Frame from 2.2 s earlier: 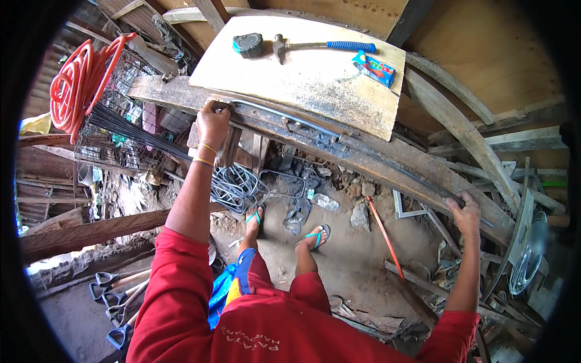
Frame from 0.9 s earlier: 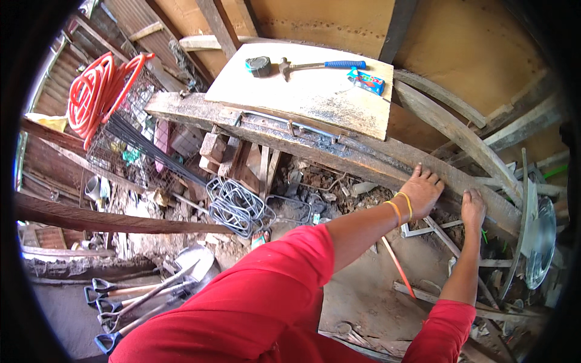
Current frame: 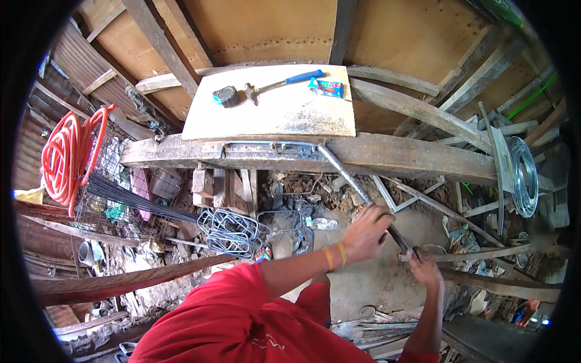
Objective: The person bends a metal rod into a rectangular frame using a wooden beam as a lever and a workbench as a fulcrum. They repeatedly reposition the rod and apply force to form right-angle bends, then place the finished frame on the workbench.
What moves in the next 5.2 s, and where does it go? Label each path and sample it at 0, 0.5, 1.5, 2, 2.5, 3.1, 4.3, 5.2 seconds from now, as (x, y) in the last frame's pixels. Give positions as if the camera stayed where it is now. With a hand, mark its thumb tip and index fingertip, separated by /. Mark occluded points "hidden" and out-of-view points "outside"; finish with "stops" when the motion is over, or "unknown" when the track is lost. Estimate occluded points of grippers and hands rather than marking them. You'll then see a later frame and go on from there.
bent steel rod: (271, 143) (273, 143) (277, 141) (276, 143) (276, 142) (275, 136) (273, 145) (305, 172)
dark metal pipe: (367, 200) (365, 201) (314, 229) (318, 221) (332, 218) (318, 230) (403, 150) (373, 221)
left hand: (386, 236)/(388, 220) (409, 228)/(408, 241) (313, 270)/(314, 275) (241, 205)/(242, 207) (258, 207)/(259, 210) (215, 161)/(212, 152) (249, 211)/(254, 218) (259, 187)/(250, 186)
right hand: (407, 253)/(412, 256) (408, 258)/(407, 265) (296, 294)/(296, 292) (303, 284)/(298, 290) (319, 284)/(317, 290) (298, 302)/(301, 314) (457, 168)/(462, 156) (383, 297)/(390, 294)

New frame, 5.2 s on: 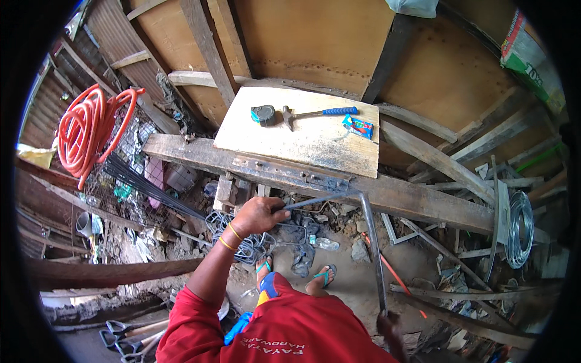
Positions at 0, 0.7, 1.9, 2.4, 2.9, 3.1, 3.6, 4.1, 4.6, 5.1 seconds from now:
bent steel rod: (322, 199) (299, 169) (302, 170) (302, 169) (300, 169) (296, 153) (271, 156) (289, 178) (299, 193) (297, 194)
dark metal pipe: (376, 254) (331, 255) (327, 246) (322, 240) (323, 242) (325, 233) (355, 208) (415, 205) (406, 202) (399, 203)
left hand: (287, 213)/(278, 209) (255, 172)/(256, 162) (322, 269)/(317, 286) (306, 259)/(301, 280) (276, 213)/(274, 201) (260, 172)/(256, 151) (242, 189)/(244, 199) (273, 222)/(282, 235) (288, 231)/(298, 243) (285, 232)/(288, 244)
right hand: (372, 321)/(378, 319) (316, 302)/(305, 313) (309, 300)/(301, 306) (287, 295)/(280, 299) (298, 292)/(292, 297) (298, 293)/(301, 300) (375, 293)/(388, 295) (456, 225)/(463, 222) (445, 218)/(451, 210) (437, 216)/(445, 212)

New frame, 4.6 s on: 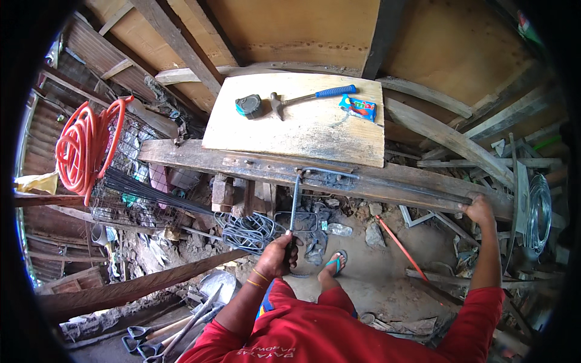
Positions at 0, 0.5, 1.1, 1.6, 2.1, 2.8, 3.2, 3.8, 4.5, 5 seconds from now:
bent steel rod: (297, 189) (294, 190) (294, 191) (295, 191) (292, 198) (297, 190) (296, 190) (296, 193) (292, 201) (299, 204)
dark metal pipe: (419, 189) (411, 191) (406, 189) (411, 187) (404, 212) (376, 230) (375, 231) (377, 235) (373, 238) (372, 236)
left hand: (287, 232)/(299, 244) (284, 234)/(288, 246) (283, 233)/(288, 246) (285, 230)/(288, 243) (291, 223)/(290, 237) (290, 227)/(291, 241) (287, 227)/(288, 241) (288, 226)/(287, 241) (392, 282)/(395, 287) (389, 286)/(382, 295)
right hand: (462, 208)/(469, 198) (453, 207)/(463, 201) (449, 207)/(460, 202) (450, 208)/(461, 201) (426, 276)/(438, 271) (391, 284)/(395, 290) (391, 290)/(394, 294) (391, 293)/(395, 297) (383, 299)/(387, 301) (368, 314)/(372, 314)

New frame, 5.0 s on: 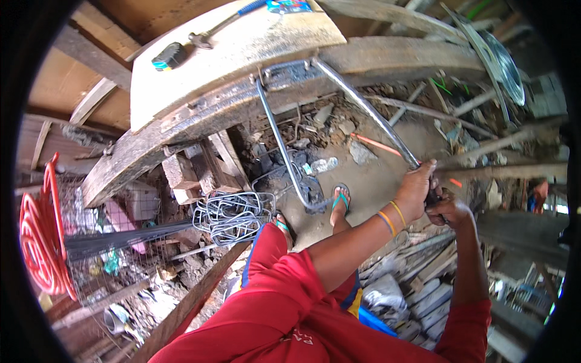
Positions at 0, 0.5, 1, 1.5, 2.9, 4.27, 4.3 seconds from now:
bent steel rod: (274, 129) (275, 126) (273, 121) (274, 112) outside (328, 6) (327, 7)
dark metal pipe: (378, 118) (345, 150) (344, 151) (353, 143) outside hidden hidden
left hand: (433, 159)/(431, 174) (369, 224)/(376, 216) (286, 175)/(297, 176) (350, 213)/(340, 192) outside outside outside
right hand: (427, 210)/(430, 207) (353, 251)/(358, 253) (361, 235)/(366, 245) (384, 228)/(376, 231) unknown

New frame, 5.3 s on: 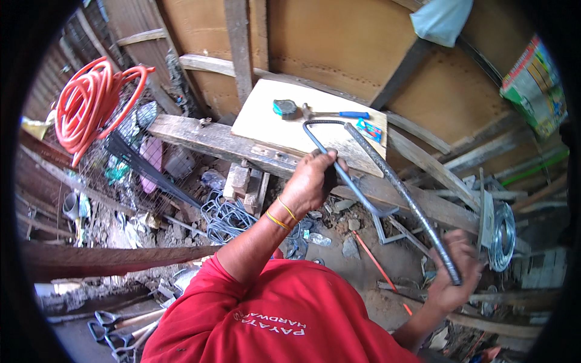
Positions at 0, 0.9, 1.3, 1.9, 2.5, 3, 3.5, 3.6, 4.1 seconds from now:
bent steel rod: (327, 154) (300, 196) (298, 199) (302, 178) (303, 182) stops
dark metal pipe: (409, 197) (359, 203) (360, 170) (406, 192) (404, 197) (404, 197) (404, 197) (404, 197) (398, 201)
left hand: (332, 150)/(337, 155) (288, 175)/(290, 176) (268, 166)/(273, 171) (260, 167)/(261, 172) stops
right hand: (482, 267)/(470, 245) (388, 246)/(394, 246) (410, 195)/(418, 191) (440, 208)/(445, 200) (421, 214)/(428, 209) (348, 199)/(343, 203) (359, 207)/(351, 207) (385, 211)/(389, 205) (434, 215)/(438, 208)

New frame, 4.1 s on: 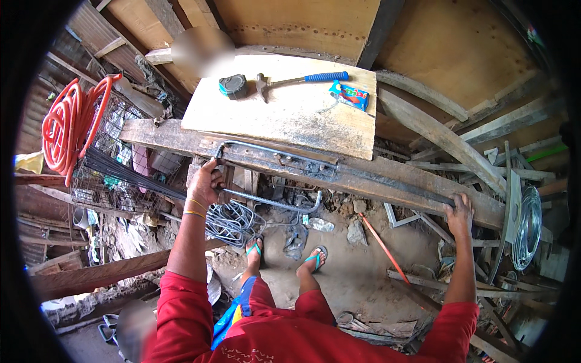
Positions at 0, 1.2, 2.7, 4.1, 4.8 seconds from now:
bent steel rod: (272, 176) (267, 177) (269, 170) (258, 181) (271, 169)
dark metal pipe: (401, 185) (392, 185) (368, 228) (309, 253) (308, 269)
left hand: (214, 160)/(217, 163) (211, 158)/(213, 165) (280, 218)/(282, 207) (310, 288)/(304, 296) (216, 156)/(222, 159)
right hand: (449, 207)/(454, 197) (440, 203)/(446, 196) (388, 294)/(392, 297) (281, 310)/(280, 317) (283, 326)/(286, 325)

